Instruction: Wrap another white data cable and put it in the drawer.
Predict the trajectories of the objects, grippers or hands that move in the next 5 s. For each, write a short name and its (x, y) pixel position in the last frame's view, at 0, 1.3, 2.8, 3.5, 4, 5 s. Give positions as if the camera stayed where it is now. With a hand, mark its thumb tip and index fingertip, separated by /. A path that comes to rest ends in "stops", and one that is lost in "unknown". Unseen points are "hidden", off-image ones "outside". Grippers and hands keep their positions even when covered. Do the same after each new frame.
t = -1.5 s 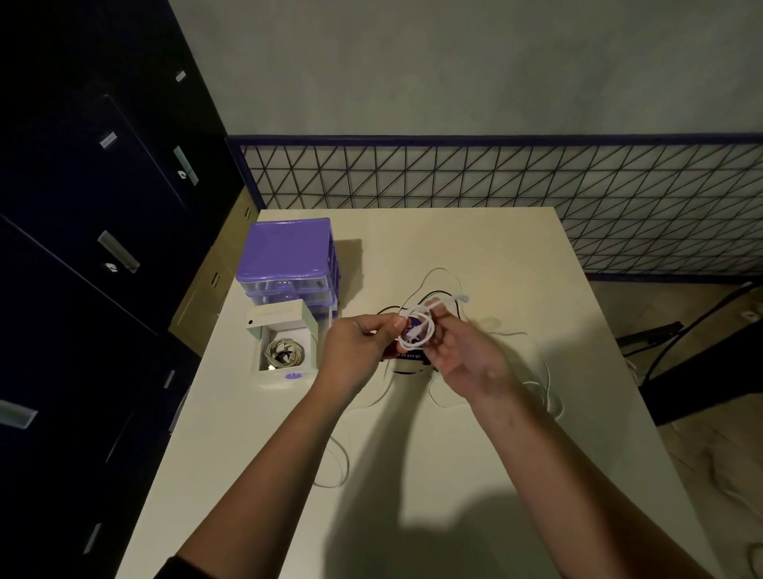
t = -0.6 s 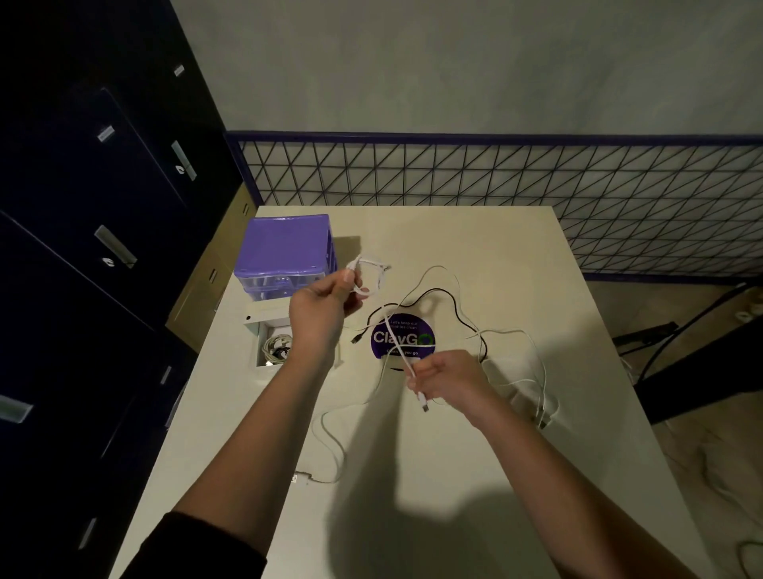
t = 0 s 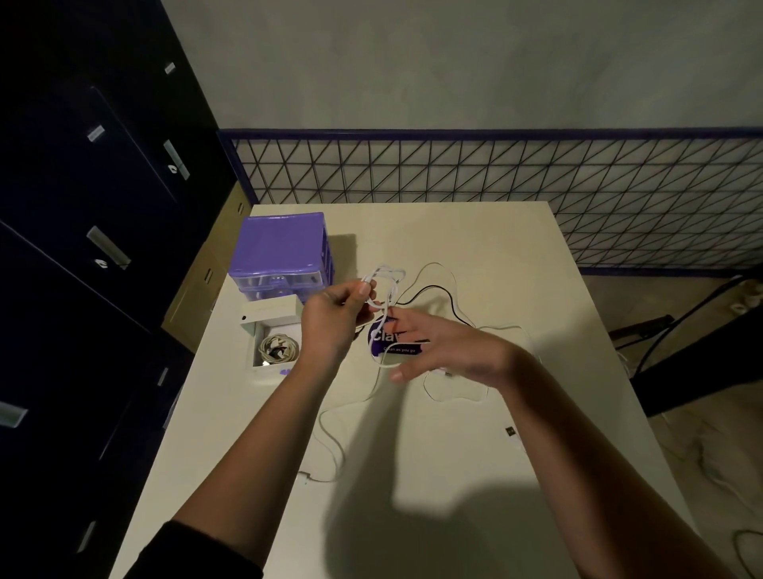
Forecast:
white data cable: (384, 290) (399, 290) (397, 315) (382, 308) (380, 310) (405, 315)
left hand: (365, 285)/(375, 290) (383, 295)/(396, 304) (385, 307)/(397, 289) (374, 292)/(382, 290) (367, 296)/(372, 288) (389, 301)/(397, 294)
right hand: (391, 383)/(380, 316) (407, 294)/(401, 303) (405, 302)/(401, 327) (410, 302)/(402, 308) (444, 324)/(434, 311) (398, 322)/(401, 332)

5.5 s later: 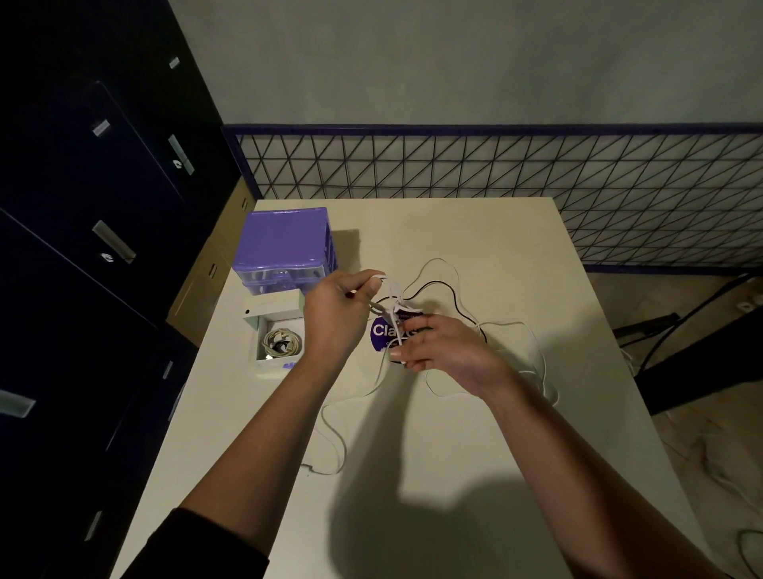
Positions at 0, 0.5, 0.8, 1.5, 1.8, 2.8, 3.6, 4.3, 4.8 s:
white data cable: (389, 298) (380, 289) (383, 292) (396, 301) (389, 299) (409, 309) (402, 322) (397, 329) (400, 333)
left hand: (376, 278)/(380, 268) (361, 272)/(362, 266) (365, 279)/(372, 275) (379, 294)/(383, 282) (371, 291)/(373, 281) (400, 292)/(407, 304) (399, 293)/(394, 311) (392, 302)/(399, 320) (392, 307)/(397, 320)
right hand: (392, 359)/(396, 333) (408, 394)/(421, 383) (426, 384)/(436, 374) (393, 312)/(393, 332) (400, 313)/(396, 326) (402, 307)/(403, 306) (405, 314)/(399, 315) (434, 312)/(415, 310) (429, 305)/(420, 305)

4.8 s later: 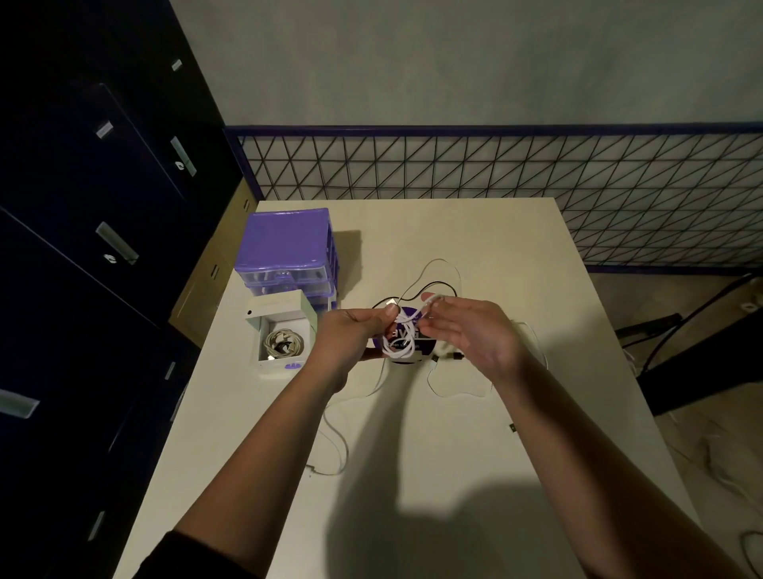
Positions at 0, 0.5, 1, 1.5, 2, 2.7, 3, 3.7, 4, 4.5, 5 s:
white data cable: (402, 333) (399, 320) (397, 312) (389, 311) (402, 315) (409, 314) (394, 306) (401, 303) (407, 298) (415, 288) (412, 294)
left hand: (394, 307)/(399, 320) (386, 294)/(393, 298) (380, 286)/(385, 294) (372, 284)/(382, 301) (381, 292)/(389, 302) (399, 310)/(404, 306) (378, 297)/(383, 295) (386, 300)/(393, 297) (390, 295)/(395, 294) (399, 286)/(404, 286) (396, 287)/(401, 286)
right hand: (431, 306)/(422, 305) (412, 314)/(401, 317) (392, 350)/(390, 343) (408, 373)/(402, 364) (401, 340)/(405, 355) (422, 318)/(432, 332) (420, 320)/(410, 327) (425, 308)/(427, 306) (428, 300)/(429, 292) (434, 285)/(429, 278) (430, 292)/(404, 286)

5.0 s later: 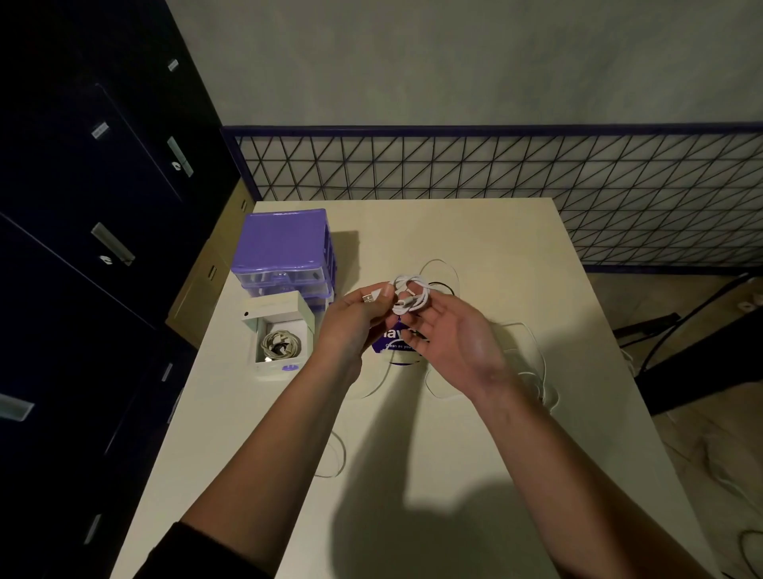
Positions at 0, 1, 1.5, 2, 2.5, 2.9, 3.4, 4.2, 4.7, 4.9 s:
white data cable: (409, 295) (419, 304) (405, 303) (393, 302) (386, 307) (372, 314) (371, 327) (370, 326) (316, 335) (298, 343)
left hand: (393, 289)/(398, 287) (409, 307)/(417, 321) (394, 293)/(403, 296) (383, 289)/(390, 291) (378, 310)/(388, 309) (363, 315)/(370, 314) (361, 308)/(365, 320) (360, 314)/(374, 320) (303, 334)/(310, 329) (282, 341)/(288, 340)
right hand: (427, 293)/(401, 287) (422, 314)/(414, 321) (406, 323)/(398, 324) (399, 322)/(399, 317) (393, 319)/(390, 321) (378, 323)/(383, 317) (377, 329)/(375, 320) (376, 319)/(374, 324) (323, 329)/(322, 321) (299, 338)/(310, 333)

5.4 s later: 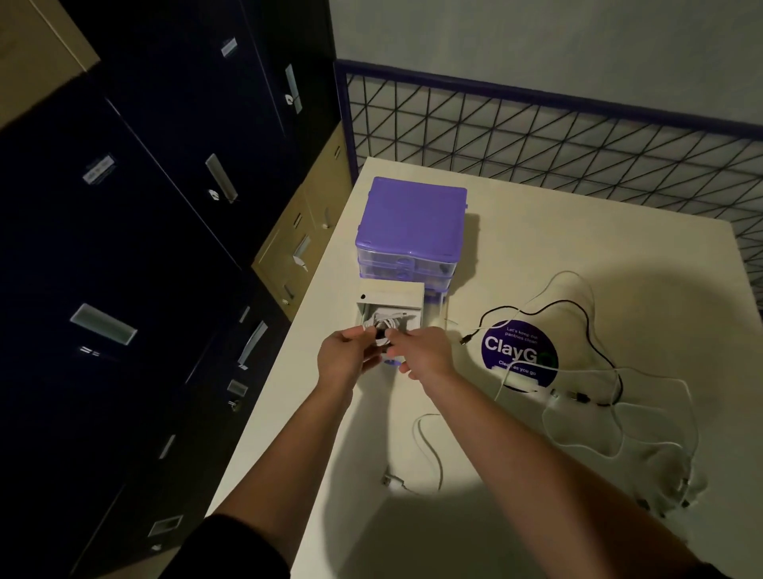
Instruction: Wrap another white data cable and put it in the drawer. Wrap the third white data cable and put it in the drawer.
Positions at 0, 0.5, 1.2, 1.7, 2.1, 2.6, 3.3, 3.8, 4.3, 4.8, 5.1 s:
white data cable: (579, 446) (579, 446) (579, 446) (579, 446) (579, 446) (570, 475) (612, 434) (603, 404) (642, 402) (643, 385) (614, 390)
left hand: (372, 330)/(375, 333) (360, 336)/(355, 328) (372, 335)/(367, 330) (497, 406)/(494, 404) (533, 453)/(532, 448) (538, 459)/(539, 449) (544, 385)/(553, 418) (571, 358)/(588, 342) (601, 378)/(622, 407) (577, 352)/(578, 389) (554, 346)/(577, 350)
right hand: (389, 329)/(393, 345) (387, 314)/(388, 334) (439, 335)/(433, 340) (556, 408)/(545, 408) (562, 463)/(559, 448) (568, 469)/(559, 465) (609, 426)/(602, 422) (608, 410)/(587, 386) (624, 386)/(619, 401) (662, 388)/(644, 383) (622, 399)/(610, 407)

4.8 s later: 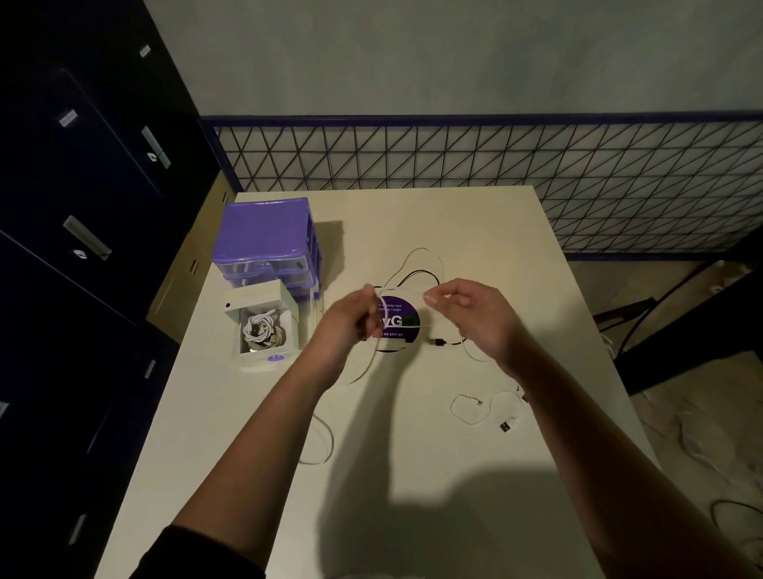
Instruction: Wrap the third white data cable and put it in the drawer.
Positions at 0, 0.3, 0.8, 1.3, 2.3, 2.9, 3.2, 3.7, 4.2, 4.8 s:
white data cable: (405, 295) (392, 306) (377, 312) (401, 313) (403, 321) (397, 315) (393, 312) (397, 313) (388, 304) (395, 309)
left hand: (373, 290)/(372, 314) (359, 291)/(368, 287) (365, 283)/(383, 277) (389, 308)/(404, 328) (397, 296)/(408, 310) (397, 311)/(407, 310) (392, 309)/(397, 302) (385, 305)/(394, 311) (371, 293)/(379, 293) (381, 304)/(386, 303)
right hand: (430, 297)/(426, 300) (413, 316)/(409, 325) (399, 331)/(383, 335) (423, 287)/(421, 312) (417, 299)/(414, 314) (411, 302)/(412, 318) (407, 300)/(399, 309) (415, 300)/(415, 316) (406, 333)/(394, 327) (433, 298)/(421, 296)

